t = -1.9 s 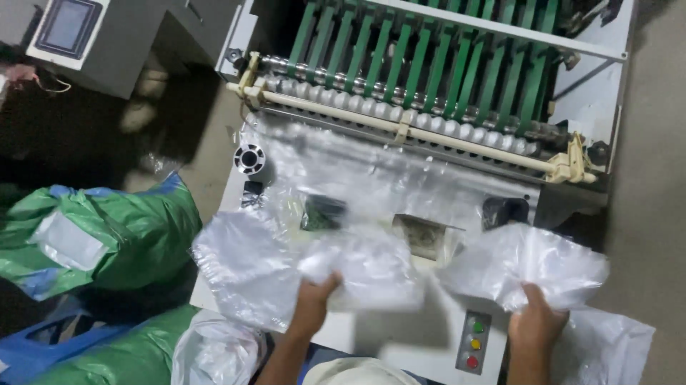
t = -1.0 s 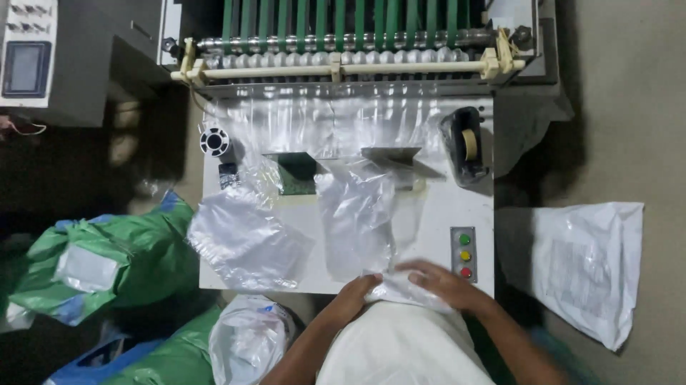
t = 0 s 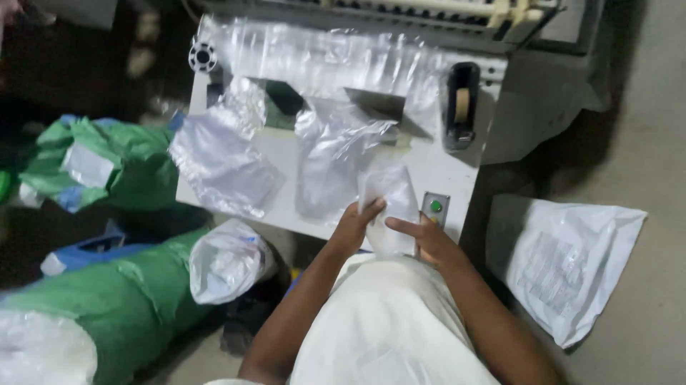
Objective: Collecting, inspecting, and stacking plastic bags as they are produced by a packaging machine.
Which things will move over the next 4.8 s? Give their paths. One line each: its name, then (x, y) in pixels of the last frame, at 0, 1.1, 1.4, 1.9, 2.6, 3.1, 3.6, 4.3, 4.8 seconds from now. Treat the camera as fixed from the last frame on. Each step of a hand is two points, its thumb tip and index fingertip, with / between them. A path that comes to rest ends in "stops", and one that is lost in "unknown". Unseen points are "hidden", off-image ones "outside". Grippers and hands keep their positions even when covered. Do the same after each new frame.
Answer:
stack of clear plastic bags: (388, 205) (192, 143) (195, 164) (264, 195) (335, 204) (194, 199) (194, 199) (194, 199) hidden
stack of clear plastic bags: (334, 160) (334, 160) (334, 160) (334, 160) (336, 150) (355, 158) (396, 185) (362, 235) (345, 174)
left hand: (385, 201)/(386, 211) (259, 174)/(264, 179) (307, 169)/(312, 179) (331, 163)/(333, 174) (323, 172)/(318, 164) (326, 163)/(321, 165) (314, 228)/(325, 209) (316, 236)/(312, 197) (319, 163)/(325, 166)
right hand: (383, 221)/(385, 203) (359, 186)/(378, 180) (321, 198)/(331, 187) (350, 211)/(348, 197) (396, 204)/(397, 198) (383, 163)/(392, 153) (452, 187)/(458, 178) (384, 226)/(382, 225) (339, 183)/(352, 170)

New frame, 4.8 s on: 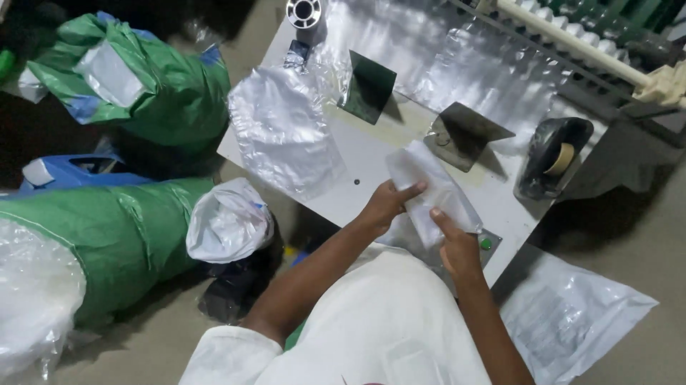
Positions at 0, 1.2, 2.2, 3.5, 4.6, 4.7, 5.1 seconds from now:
stack of clear plastic bags: hidden (409, 198) (394, 209) (388, 204) (418, 212) (419, 222) (465, 235)
stack of clear plastic bags: (431, 195) (405, 197) (421, 215) (421, 218) (422, 217) (414, 221) (435, 224)
single clear plastic bag: hidden hidden hidden (321, 155) (394, 216) (399, 224) (435, 223)
left hand: (433, 185)/(413, 180) (395, 215)/(399, 191) (354, 161)/(355, 161) (326, 151)/(320, 139) (399, 189)/(399, 193) (404, 192)/(405, 196) (418, 191)/(417, 194)
right hand: (434, 206)/(444, 195) (420, 206)/(439, 192) (423, 216)/(426, 211) (435, 217)/(436, 212) (425, 222)/(431, 215) (427, 223)/(434, 215) (446, 239)/(454, 227)

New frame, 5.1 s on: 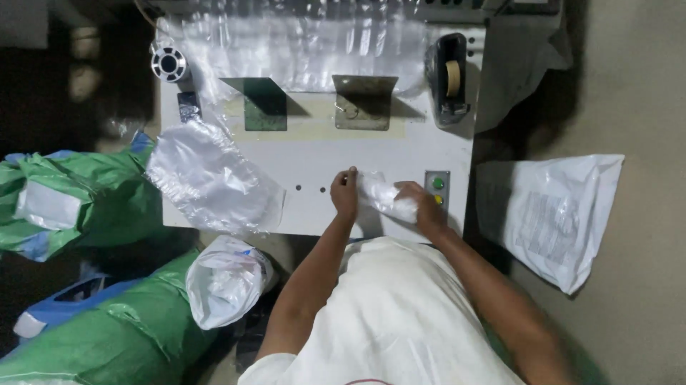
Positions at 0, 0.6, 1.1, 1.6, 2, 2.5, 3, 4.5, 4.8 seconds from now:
stack of clear plastic bags: (386, 197) (352, 194) (345, 203) (345, 209) (350, 222) (346, 217) (346, 175) (357, 205) (348, 205)
stack of clear plastic bags: (386, 197) (350, 194) (344, 203) (345, 209) (349, 223) (344, 218) (344, 177) (359, 206) (350, 207)
single clear plastic bag: (384, 197) (350, 194) (344, 203) (345, 209) (349, 223) (344, 218) (344, 177) (359, 206) (350, 207)
left hand: (357, 175)/(359, 178) (390, 191)/(391, 192) (360, 206)/(352, 197) (346, 203)/(342, 194) (340, 206)/(334, 203) (334, 198)/(322, 201) (341, 188)/(337, 188) (356, 184)/(346, 180) (341, 200)/(335, 193)
right hand: (398, 206)/(399, 192) (381, 186)/(375, 190) (367, 201)/(363, 183) (350, 210)/(347, 188) (351, 201)/(357, 199) (402, 149)/(403, 143) (454, 126)/(453, 142) (363, 184)/(373, 206) (358, 200)/(370, 208)

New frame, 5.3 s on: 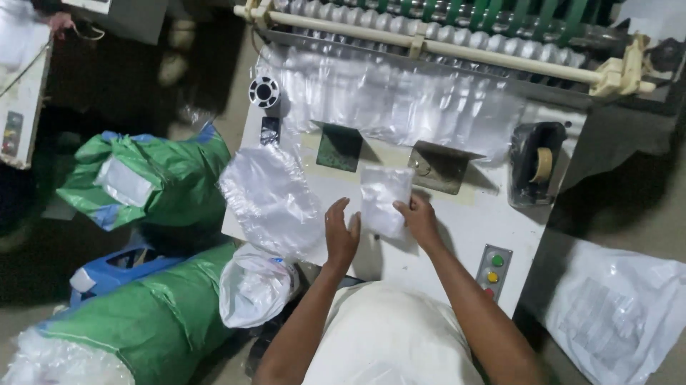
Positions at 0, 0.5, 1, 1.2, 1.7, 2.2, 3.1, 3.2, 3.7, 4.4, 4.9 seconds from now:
stack of clear plastic bags: (385, 201) (373, 176) stops
stack of clear plastic bags: (385, 201) (381, 175) (381, 175) (381, 175) (381, 175) hidden hidden hidden hidden hidden hidden
stack of clear plastic bags: (456, 112) (456, 112) (456, 112) (456, 112) (453, 111) (555, 181) (464, 335) (463, 331) (483, 284) (373, 325) (352, 292)
stack of clear plastic bags: (338, 94) (338, 94) (338, 94) (338, 94) (329, 92) (399, 194) (399, 212) stops
single clear plastic bag: (385, 201) (381, 175) (381, 175) (381, 175) (381, 175) hidden hidden hidden hidden hidden hidden
left hand: (358, 216)/(350, 203) (392, 259)/(387, 258) (330, 171)/(335, 176) (298, 129)/(310, 136) (289, 87)/(288, 105) (386, 209)/(387, 205) (436, 304)/(426, 293) (436, 319)/(426, 277) (458, 270)/(433, 255) (397, 279)/(396, 280) (365, 257)/(371, 255)
right hand: (395, 204)/(403, 198) (429, 239)/(429, 261) (456, 239)/(460, 232) (497, 175)/(503, 170) (492, 130)/(507, 134) (555, 197)/(574, 173) (455, 315)/(443, 303) (467, 303)/(443, 298) (461, 269)/(455, 257) (396, 288)/(410, 272) (385, 279)/(395, 266)

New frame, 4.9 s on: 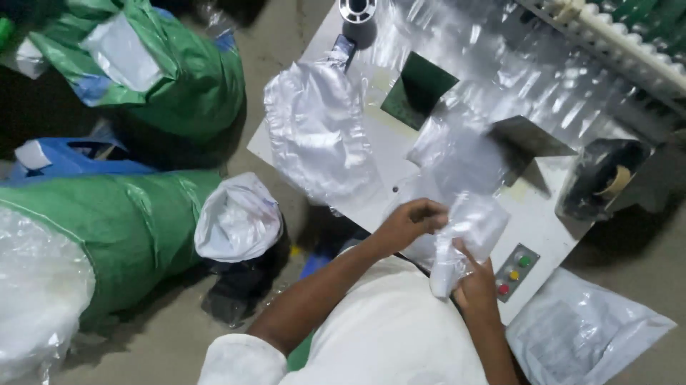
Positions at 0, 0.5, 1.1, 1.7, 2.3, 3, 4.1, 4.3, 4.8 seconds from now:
stack of clear plastic bags: (467, 237) (461, 230) (443, 214) (446, 210) (438, 247) (435, 245) (478, 228) stops
stack of clear plastic bags: (461, 171) (461, 171) (461, 171) (461, 171) (461, 171) (461, 171) (462, 267) (459, 256) (465, 200)
left hand: (445, 211)/(442, 212) (352, 169)/(352, 178) (402, 177)/(395, 179) (434, 193)/(434, 171) (454, 210)/(448, 208) (440, 193)/(435, 184) (466, 229)/(454, 225) (436, 249)/(438, 226) (478, 196)/(453, 186)
right hand: (450, 240)/(458, 230) (461, 229)/(471, 224) (433, 218)/(443, 211) (441, 211)/(452, 203) (431, 220)/(432, 212) (464, 248)/(463, 239) (472, 255)/(455, 239) (502, 237)/(465, 225) (463, 220)/(473, 208)

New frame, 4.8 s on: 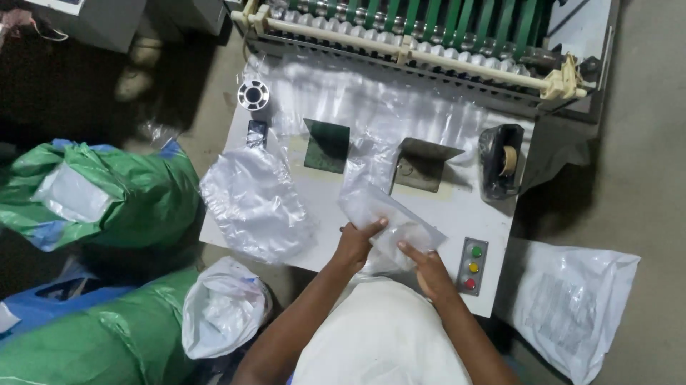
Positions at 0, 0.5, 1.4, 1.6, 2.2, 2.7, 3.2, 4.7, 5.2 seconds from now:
stack of clear plastic bags: (388, 257) (398, 247) (385, 252) (382, 256) (401, 255) (384, 253) (400, 252) (438, 235) (420, 227)
stack of clear plastic bags: (392, 222) (441, 207) (383, 247) (376, 248) (400, 244) (385, 244) (408, 244) (453, 231) (429, 225)
single clear plastic bag: hidden hidden hidden hidden (288, 219) (310, 232) (371, 240) (438, 235) (420, 227)
left hand: (396, 217)/(382, 213) (370, 256)/(374, 248) (375, 265)/(374, 235) (367, 258)/(346, 223) (288, 225)/(287, 235) (316, 220)/(316, 222) (365, 224)/(360, 229) (454, 241)/(460, 224) (414, 222)/(420, 207)
right hand: (394, 241)/(403, 227) (436, 227)/(444, 219) (378, 254)/(407, 248) (378, 260)/(390, 245) (412, 248)/(420, 239) (402, 250)/(406, 237) (418, 254)/(418, 239) (448, 226)/(453, 220) (416, 264)/(417, 244)

